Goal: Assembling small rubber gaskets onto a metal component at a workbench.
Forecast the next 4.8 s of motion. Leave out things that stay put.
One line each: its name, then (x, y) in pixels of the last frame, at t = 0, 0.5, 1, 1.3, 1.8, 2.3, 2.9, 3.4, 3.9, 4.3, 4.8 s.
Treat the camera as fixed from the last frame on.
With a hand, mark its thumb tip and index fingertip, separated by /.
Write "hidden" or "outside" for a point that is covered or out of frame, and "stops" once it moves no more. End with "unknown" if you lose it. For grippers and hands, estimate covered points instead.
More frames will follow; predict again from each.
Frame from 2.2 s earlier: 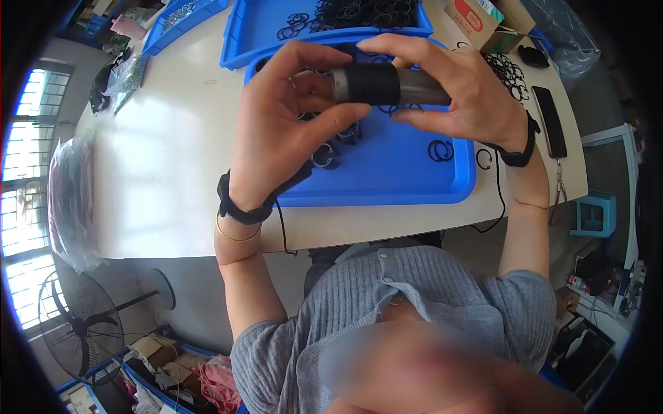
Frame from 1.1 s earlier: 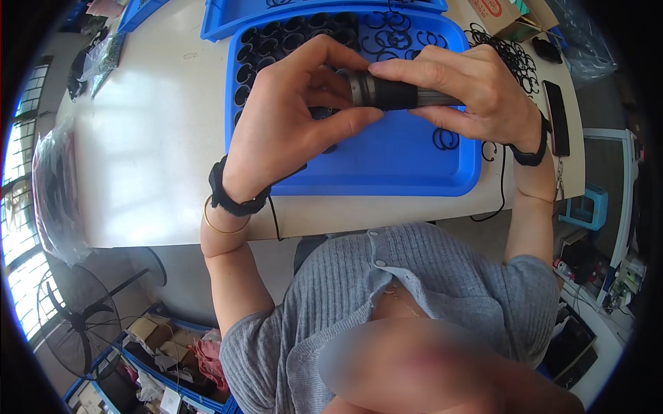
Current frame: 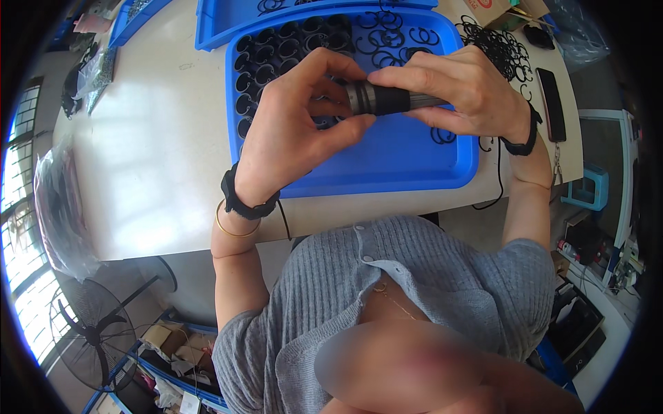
grey metal cylinder mandrel: (414, 98) (421, 101) (430, 110) stops
stack of black retaining rings: (386, 98) (394, 100) (402, 109) (401, 110) (400, 105) stops
left hand: (365, 120)/(355, 75) (374, 125)/(361, 78) (378, 130)/(376, 78) (380, 130)/(378, 80) (375, 127)/(380, 77) (374, 128)/(374, 81) (379, 124)/(378, 77) (376, 125)/(378, 80) stops
right hand: (421, 108)/(377, 77) (427, 111)/(384, 78) (440, 119)/(396, 87) (432, 114)/(393, 92) (440, 116)/(397, 84) (430, 112)/(394, 89) (437, 115)/(399, 84) (443, 114)/(404, 85) stops

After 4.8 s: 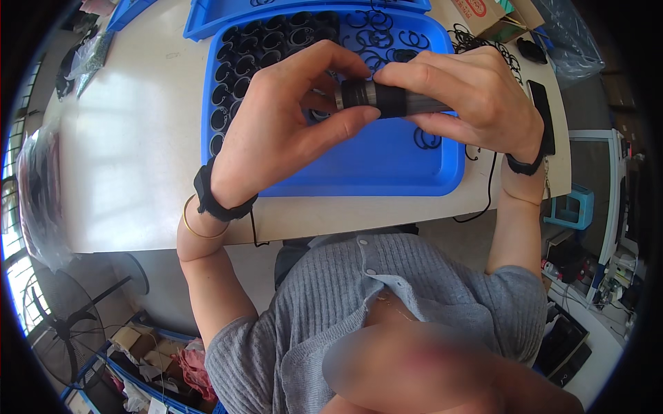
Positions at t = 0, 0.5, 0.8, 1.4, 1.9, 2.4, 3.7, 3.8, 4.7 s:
left hand: (359, 117)/(361, 71) (363, 116)/(366, 70) (363, 117)/(362, 71) (364, 117)/(368, 74) (366, 118)/(365, 74) (366, 118)/(371, 74) (368, 120)/(365, 77) (368, 119)/(366, 76) (370, 121)/(373, 78)
right hand: (425, 114)/(387, 75) (427, 114)/(393, 75) (426, 116)/(392, 78) (426, 119)/(391, 75) (425, 121)/(391, 78) (417, 117)/(393, 78) (422, 121)/(392, 81) (422, 121)/(393, 81) (424, 124)/(400, 85)

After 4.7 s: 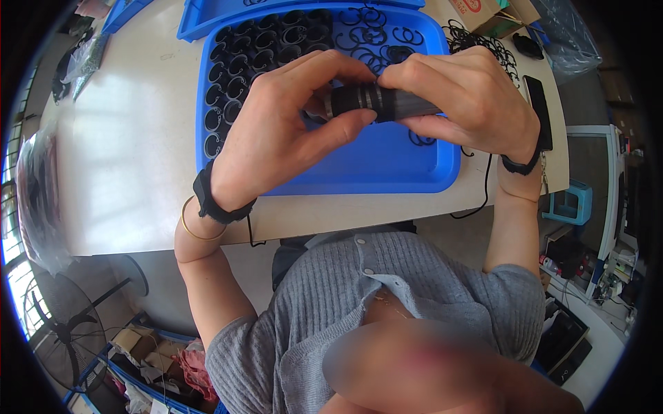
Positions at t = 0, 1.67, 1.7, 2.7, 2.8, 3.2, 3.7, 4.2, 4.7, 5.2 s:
grey metal cylinder mandrel: (401, 103) (399, 103) (399, 103) (400, 105) (401, 105) (400, 106) (397, 108) (398, 108) (398, 110) (405, 118)
stack of black retaining rings: (359, 100) (356, 101) (356, 101) (356, 102) (357, 102) (355, 103) (353, 105) (352, 106) (350, 107) (350, 118)
left hand: (362, 118)/(365, 75) (367, 122)/(369, 75) (367, 122)/(369, 75) (367, 124)/(368, 79) (367, 123)/(367, 81) (366, 123)/(364, 83) (369, 125)/(364, 80) (369, 124)/(368, 79) (369, 122)/(372, 77) (373, 136)/(370, 91)
right hand: (418, 120)/(392, 81) (413, 125)/(392, 83) (413, 125)/(393, 83) (412, 124)/(397, 85) (412, 124)/(398, 85) (412, 126)/(398, 88) (411, 126)/(390, 86) (410, 126)/(396, 90) (410, 126)/(396, 91) (402, 132)/(402, 100)

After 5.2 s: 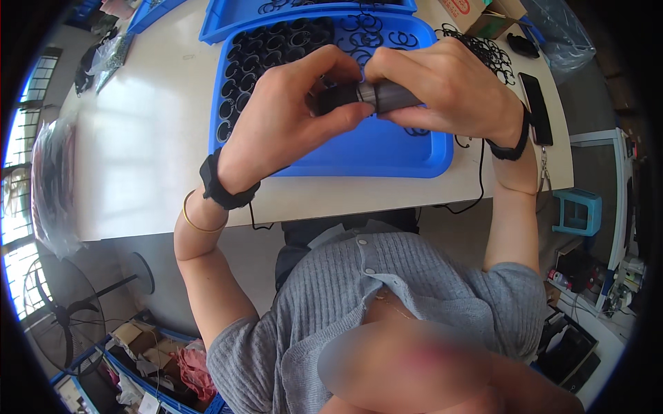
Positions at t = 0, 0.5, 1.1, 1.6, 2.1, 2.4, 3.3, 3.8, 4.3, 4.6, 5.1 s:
grey metal cylinder mandrel: (385, 96) (383, 83) (394, 91) (406, 98) (380, 106) (367, 116) (340, 101) (339, 97) (333, 95) (333, 95) (325, 97)
stack of black retaining rings: (338, 97) (343, 109) (344, 127) (374, 132) (372, 133) (365, 149) (308, 132) (319, 128) stops
left hand: (358, 113)/(355, 76) (360, 103)/(359, 77) (359, 117)/(363, 95) (380, 130)/(396, 102) (363, 140)/(376, 114) (311, 154)/(327, 111) (256, 191)/(253, 172) (307, 124)/(305, 93) (313, 122)/(313, 84) (315, 127)/(320, 87) (323, 126)/(334, 85)
right hand: (386, 111)/(377, 76) (390, 111)/(380, 74) (409, 127)/(402, 88) (419, 134)/(414, 100) (396, 131)/(401, 109) (388, 134)/(396, 115) (337, 117)/(335, 92) (333, 114)/(322, 90) (331, 111)/(320, 88) (330, 117)/(319, 94) (325, 123)/(299, 99)

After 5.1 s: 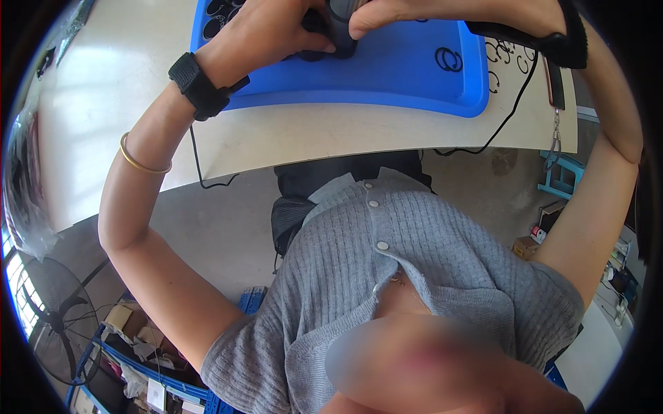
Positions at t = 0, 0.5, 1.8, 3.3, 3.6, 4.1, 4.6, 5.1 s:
grey metal cylinder mandrel: (344, 12) hidden (412, 14) stops
left hand: (341, 45)/outside (300, 21)/outside (291, 86)/(300, 73) (295, 59)/(297, 44) (294, 57)/(299, 43) (293, 58)/(287, 43) (296, 57)/(286, 49) (295, 58)/(288, 52)

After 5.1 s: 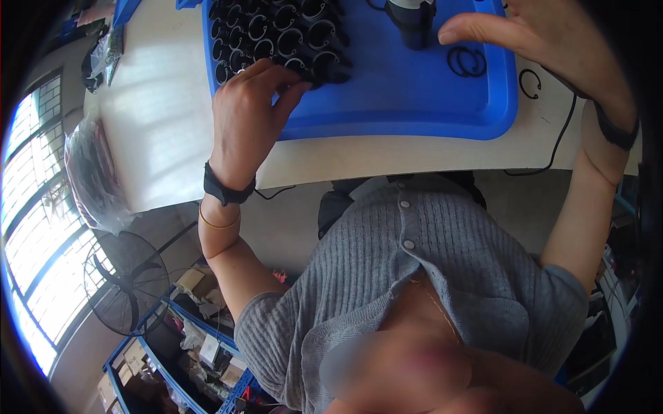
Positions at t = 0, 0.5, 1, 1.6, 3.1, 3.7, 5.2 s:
single black retaining ring: (462, 61) (462, 61) (462, 61) (460, 59) outside outside outside
left hand: (304, 86)/(295, 82) (283, 97)/(268, 84) (241, 154)/(225, 138) (225, 141)/(223, 132) (231, 177)/(212, 164) (372, 7)/outside (412, 31)/outside

